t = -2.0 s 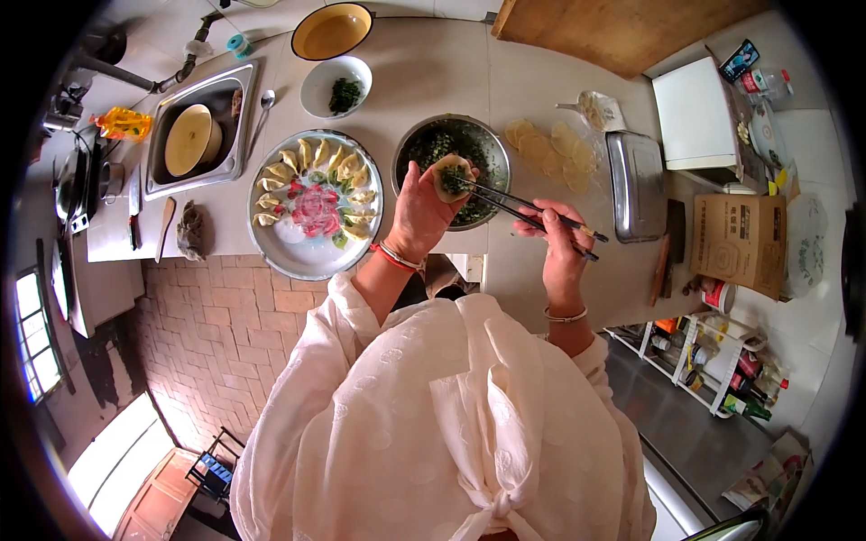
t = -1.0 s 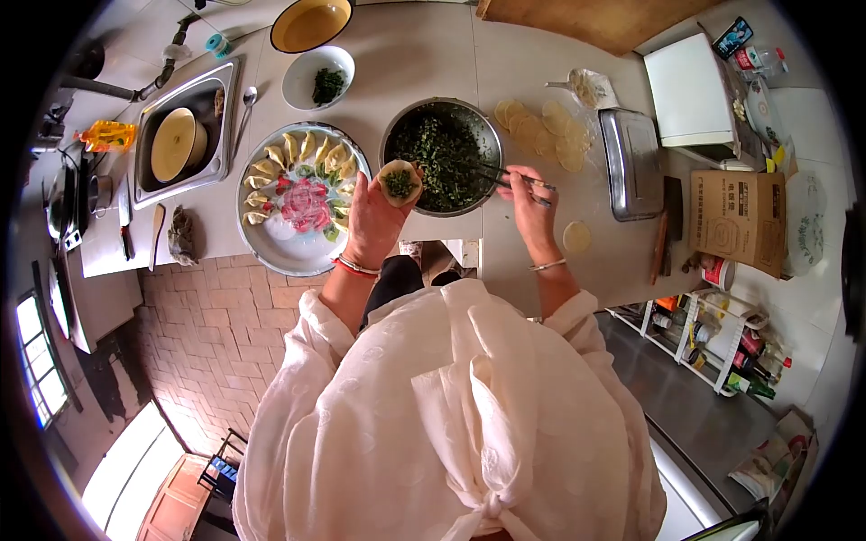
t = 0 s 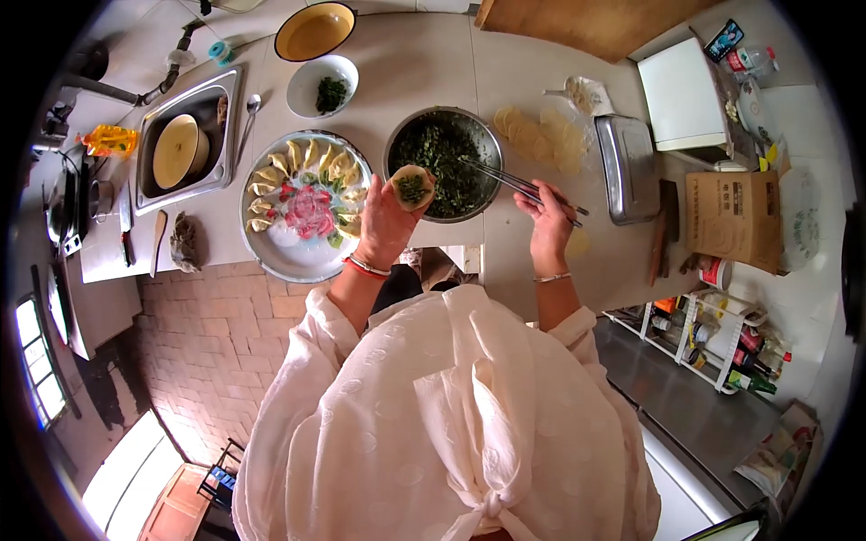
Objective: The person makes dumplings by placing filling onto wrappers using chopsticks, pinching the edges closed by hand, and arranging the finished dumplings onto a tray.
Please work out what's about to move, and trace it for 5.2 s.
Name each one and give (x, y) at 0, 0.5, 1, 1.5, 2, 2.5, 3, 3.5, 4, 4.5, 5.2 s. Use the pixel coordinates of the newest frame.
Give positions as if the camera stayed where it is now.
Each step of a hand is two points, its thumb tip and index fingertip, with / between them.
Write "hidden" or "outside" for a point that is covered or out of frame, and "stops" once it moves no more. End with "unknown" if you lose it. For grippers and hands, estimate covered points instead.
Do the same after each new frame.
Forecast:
pair of dark chopsticks: (525, 188) (518, 200) (523, 187) (507, 187) (529, 195) stops
round dumpling wrapper: (411, 187) (430, 165) (426, 163) (436, 169) (503, 203) (535, 247) (544, 257) (537, 255) (514, 245) (520, 228) (542, 241)
left hand: (375, 174)/(416, 168) (389, 148)/(435, 143) (386, 147)/(431, 142) (388, 148)/(444, 143) (451, 173)/(517, 174) (503, 222)/(555, 221) (521, 239)/(565, 235) (542, 284)/(549, 232) (521, 246)/(531, 229) (492, 213)/(513, 212) (525, 228)/(541, 224)
right hand: (545, 186)/(536, 183) (534, 197)/(522, 188) (552, 190)/(539, 180) (509, 177)/(505, 183) (515, 238)/(515, 230) (537, 273)/(542, 271) (537, 281)/(548, 279) (540, 266)/(549, 264) (530, 242)/(539, 243) (548, 245)/(552, 230) (556, 254)/(562, 244)

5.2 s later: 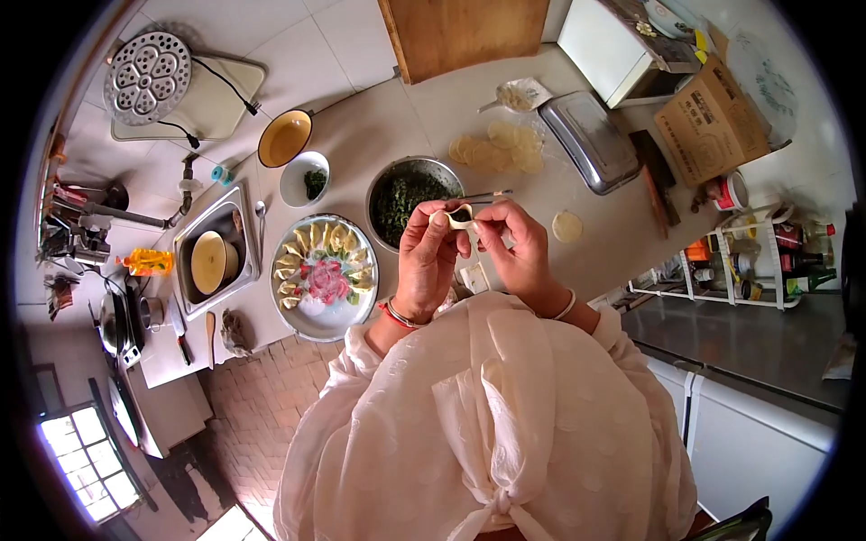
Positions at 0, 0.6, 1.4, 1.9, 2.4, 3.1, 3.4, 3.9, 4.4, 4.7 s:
round dumpling wrapper: (457, 218) (473, 219) (483, 219) (499, 219) hidden hidden hidden (473, 193) (486, 210) (483, 215)
left hand: (435, 213)/(450, 205) (459, 212)/(470, 206) (444, 207)/(473, 190) (488, 215)/(510, 196) (497, 210)/(516, 204) (505, 233)/(529, 234) (484, 212)/(497, 207) (438, 182)/(485, 160) (493, 217)/(476, 166) (492, 221)/(465, 165)
right hand: (477, 224)/(478, 214) (492, 226)/(494, 219) (507, 215)/(507, 214) (514, 211)/(512, 214) (513, 215)/(520, 209) (511, 230)/(500, 220) (497, 210)/(482, 209) (531, 192)/(522, 194) (510, 205)/(513, 204) (515, 212)/(514, 178)

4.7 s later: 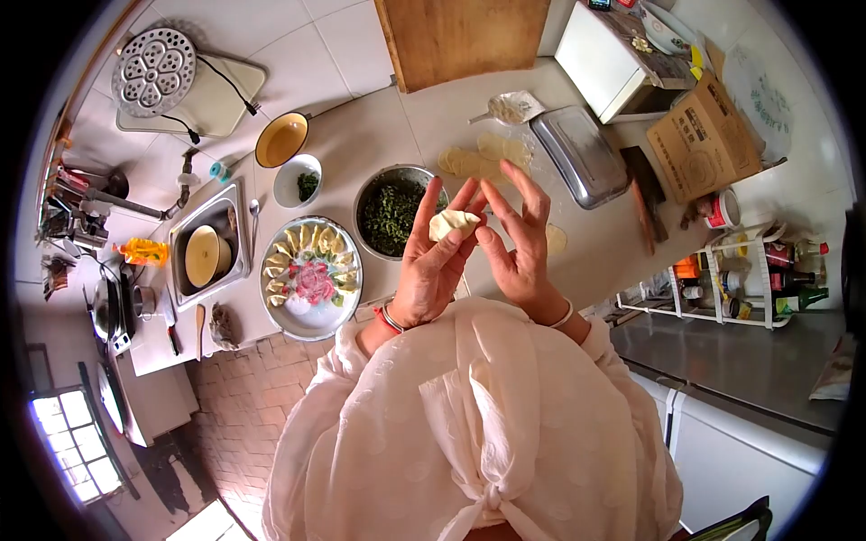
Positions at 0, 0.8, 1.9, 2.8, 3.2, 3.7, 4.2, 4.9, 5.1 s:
round dumpling wrapper: (452, 223) (458, 238) (450, 241) (457, 256) (465, 260) (449, 220) (422, 232) (347, 297) (340, 308)
left hand: (459, 229)/(439, 175) (472, 246)/(468, 195) (455, 245)/(441, 193) (462, 258)/(458, 220) (463, 260)/(462, 237) (446, 228)/(450, 210) (416, 238)/(417, 221) (353, 304)/(355, 288) (338, 311)/(343, 300)
right hand: (482, 221)/(481, 188) (478, 230)/(467, 215) (460, 235)/(473, 238) (461, 236)/(474, 236) (463, 231)/(479, 233) (479, 193)/(488, 210) (437, 250)/(441, 259) (357, 302)/(363, 305) (359, 300)/(373, 312)

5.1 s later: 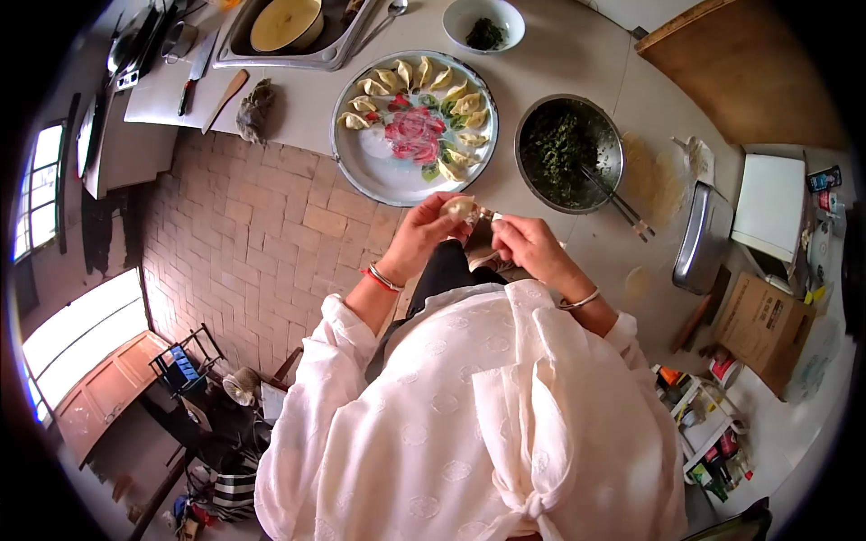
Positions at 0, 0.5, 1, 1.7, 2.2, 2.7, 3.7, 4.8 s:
pair of dark chopsticks: (617, 203) (617, 203) (617, 203) (617, 203) (617, 203) (623, 208) (635, 219) (625, 211)
round dumpling wrapper: (463, 210) (430, 180) (437, 176) stops
round dumpling wrapper: (637, 283) (637, 283) (637, 283) (635, 282) (638, 287) (559, 245) (523, 200) (534, 205)
left hand: (456, 211)/(466, 199) (425, 185)/(436, 177) (426, 180)/(433, 168) (477, 180)/(479, 177) (652, 275)/(654, 284) (561, 263)/(570, 250) (524, 184)/(535, 187) (539, 190)/(549, 196)
right hand: (497, 223)/(496, 244) (540, 249)/(534, 262) (544, 254)/(539, 266) (651, 286)/(651, 294) (650, 284)/(660, 276) (610, 261)/(611, 257) (645, 209)/(636, 207) (635, 200)/(627, 195)

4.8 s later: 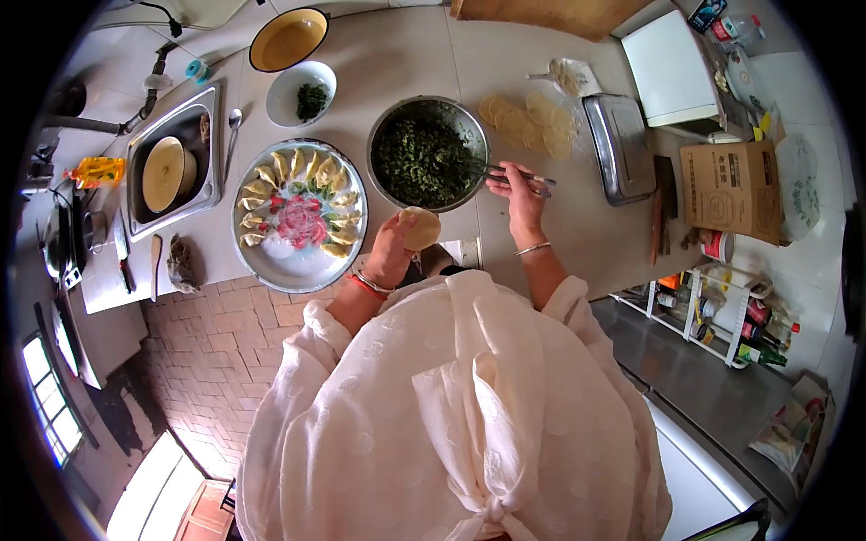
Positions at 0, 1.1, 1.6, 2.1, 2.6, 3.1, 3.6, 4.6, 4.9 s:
pair of dark chopsticks: (513, 177) (485, 157) (522, 159) (510, 185) (515, 191) (514, 172) (512, 159) (531, 156) (528, 163)
round dumpling wrapper: (418, 229) (419, 224) (424, 186) (429, 170) (425, 174) (417, 174) (420, 181) (421, 185) (408, 191)
left hand: (411, 216)/(426, 214) (387, 203)/(405, 197) (392, 167)/(415, 158) (396, 152)/(424, 142) (393, 154)/(421, 148) (380, 154)/(419, 146) (382, 155)/(428, 147) (381, 161)/(427, 150) (354, 168)/(414, 150)
right hand: (509, 165)/(501, 164) (499, 149)/(489, 149) (536, 154)/(525, 149) (516, 181)/(502, 171) (516, 185)/(502, 179) (532, 160)/(515, 160) (538, 141)/(519, 146) (556, 144)/(536, 142) (554, 151)/(536, 150)

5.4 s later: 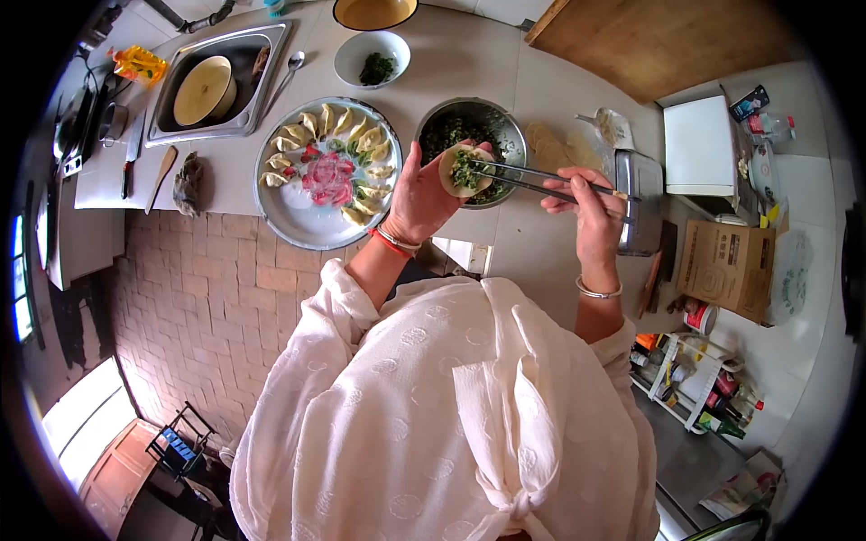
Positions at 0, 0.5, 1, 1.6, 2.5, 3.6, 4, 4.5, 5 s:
pair of dark chopsticks: (553, 185) (562, 184) (559, 181) (581, 182) (575, 189) (530, 180) (554, 179) (575, 191) (553, 203)
round dumpling wrapper: (471, 167) (471, 166) (472, 165) (475, 161) (481, 159) (428, 165) (454, 166) (467, 167) (468, 166)
right hand: (579, 176)/(561, 172) (592, 177)/(576, 173) (601, 180)/(587, 174) (615, 179)/(598, 173) (602, 188)/(587, 180) (539, 169)/(534, 172) (565, 175)/(556, 174) (596, 194)/(585, 185) (570, 197)/(556, 187)

